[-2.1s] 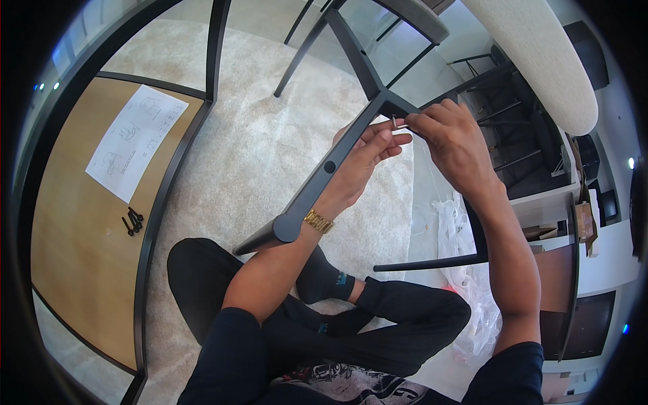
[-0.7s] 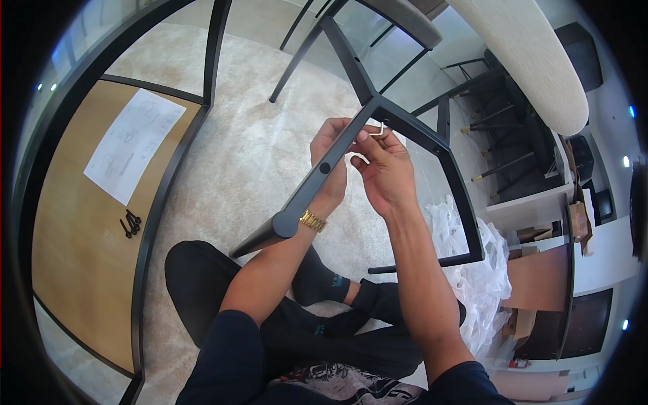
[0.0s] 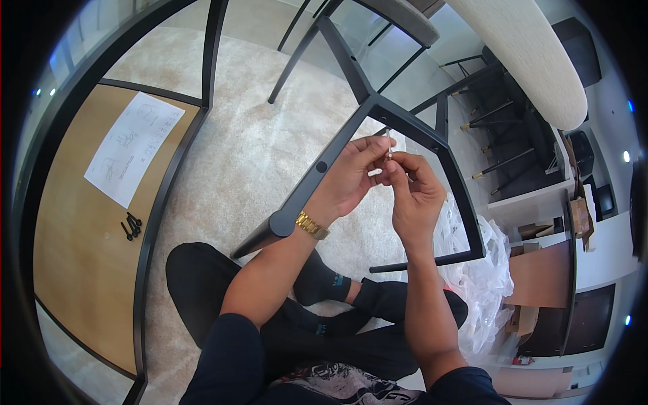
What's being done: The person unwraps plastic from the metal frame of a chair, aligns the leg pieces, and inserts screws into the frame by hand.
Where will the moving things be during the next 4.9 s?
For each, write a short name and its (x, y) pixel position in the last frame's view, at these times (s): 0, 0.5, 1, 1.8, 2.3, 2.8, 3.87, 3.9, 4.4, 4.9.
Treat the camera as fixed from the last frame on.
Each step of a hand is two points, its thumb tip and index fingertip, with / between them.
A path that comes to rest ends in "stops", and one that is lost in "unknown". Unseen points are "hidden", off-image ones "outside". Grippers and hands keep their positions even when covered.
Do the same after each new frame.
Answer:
silver Allen key: (389, 145) (383, 134) (382, 132) (383, 128) (384, 133) (384, 131) (387, 135) (387, 135) (385, 128) (383, 128)
right hand: (392, 164)/(389, 154) (384, 153)/(383, 145) (381, 151)/(382, 144) (382, 144)/(385, 141) (384, 153)/(390, 143) (383, 147)/(383, 146) (400, 143)/(383, 148) (397, 144)/(388, 147) (388, 145)/(388, 150) (388, 145)/(375, 153)

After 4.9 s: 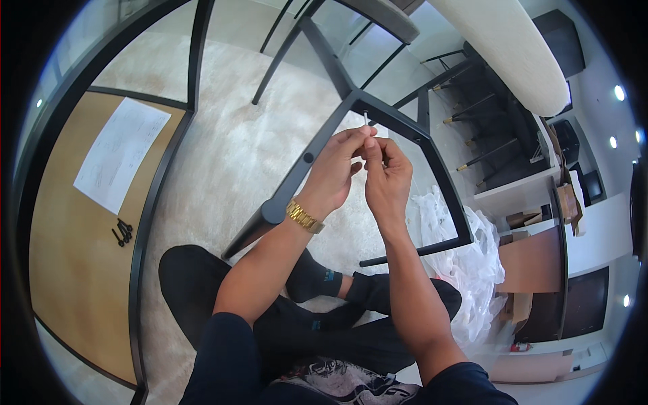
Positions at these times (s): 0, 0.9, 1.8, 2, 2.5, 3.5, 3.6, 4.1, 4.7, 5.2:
silver Allen key: (366, 122) (421, 153) (420, 150) (419, 152) (408, 151) (400, 140) (401, 143) (400, 148) (407, 144) (408, 146)
left hand: (365, 131)/(373, 136) (388, 167)/(390, 165) (387, 168)/(388, 166) (388, 167)/(393, 167) (409, 148)/(415, 158) (400, 144)/(402, 152) (399, 144)/(401, 152) (398, 140)/(400, 145) (401, 131)/(406, 124) (392, 126)/(394, 109)
right hand: (371, 137)/(359, 147) (428, 164)/(428, 162) (427, 159)/(424, 157) (427, 163)/(421, 162) (409, 163)/(407, 159) (407, 151)/(385, 158) (406, 151)/(385, 157) (402, 157)/(393, 164) (393, 158)/(399, 166) (398, 157)/(400, 166)

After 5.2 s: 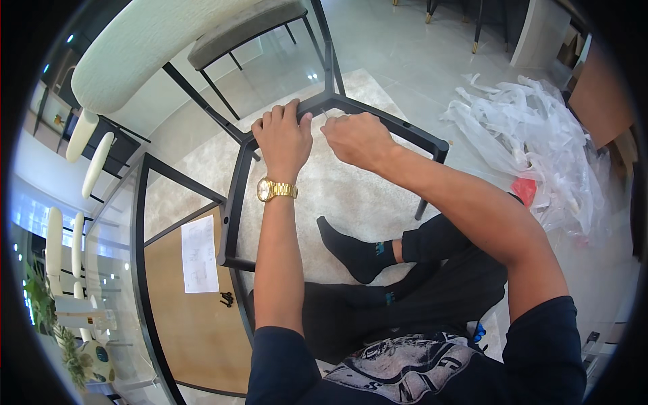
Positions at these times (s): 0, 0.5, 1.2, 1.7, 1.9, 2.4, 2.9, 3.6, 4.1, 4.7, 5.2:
left hand: (307, 114)/(296, 101) (308, 119)/(295, 101) (324, 124)/(296, 101) (327, 122)/(294, 104) (328, 121)/(294, 105) (328, 119)/(293, 105) (326, 120)/(295, 105) (328, 119)/(295, 104) (330, 119)/(295, 104) (324, 120)/(295, 108) (312, 105)/(303, 116)
right hand: (324, 133)/(341, 134) (323, 130)/(332, 131) (334, 129)/(328, 127) (333, 125)/(328, 120) (334, 123)/(330, 118) (335, 120)/(331, 114) (334, 119)/(336, 115) (339, 120)/(340, 119) (336, 121)/(337, 126) (309, 129)/(297, 140) (295, 117)/(284, 117)

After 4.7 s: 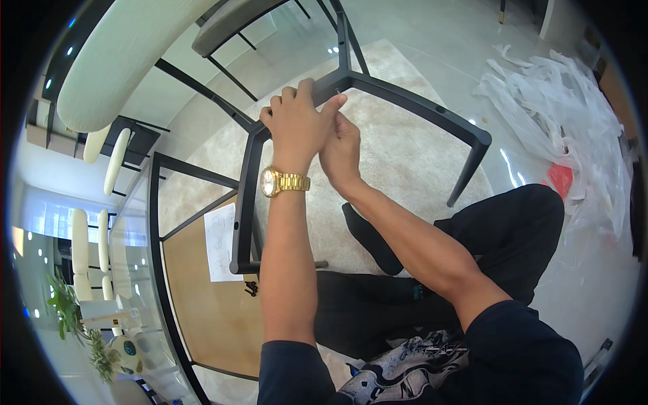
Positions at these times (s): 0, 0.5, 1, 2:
left hand: (344, 99)/(310, 88) (328, 84)/(319, 96) (317, 104)/(315, 84) (335, 94)/(297, 75)
right hand: (327, 111)/(315, 123) (308, 99)/(295, 100) (324, 118)/(311, 116) (327, 70)/(322, 59)

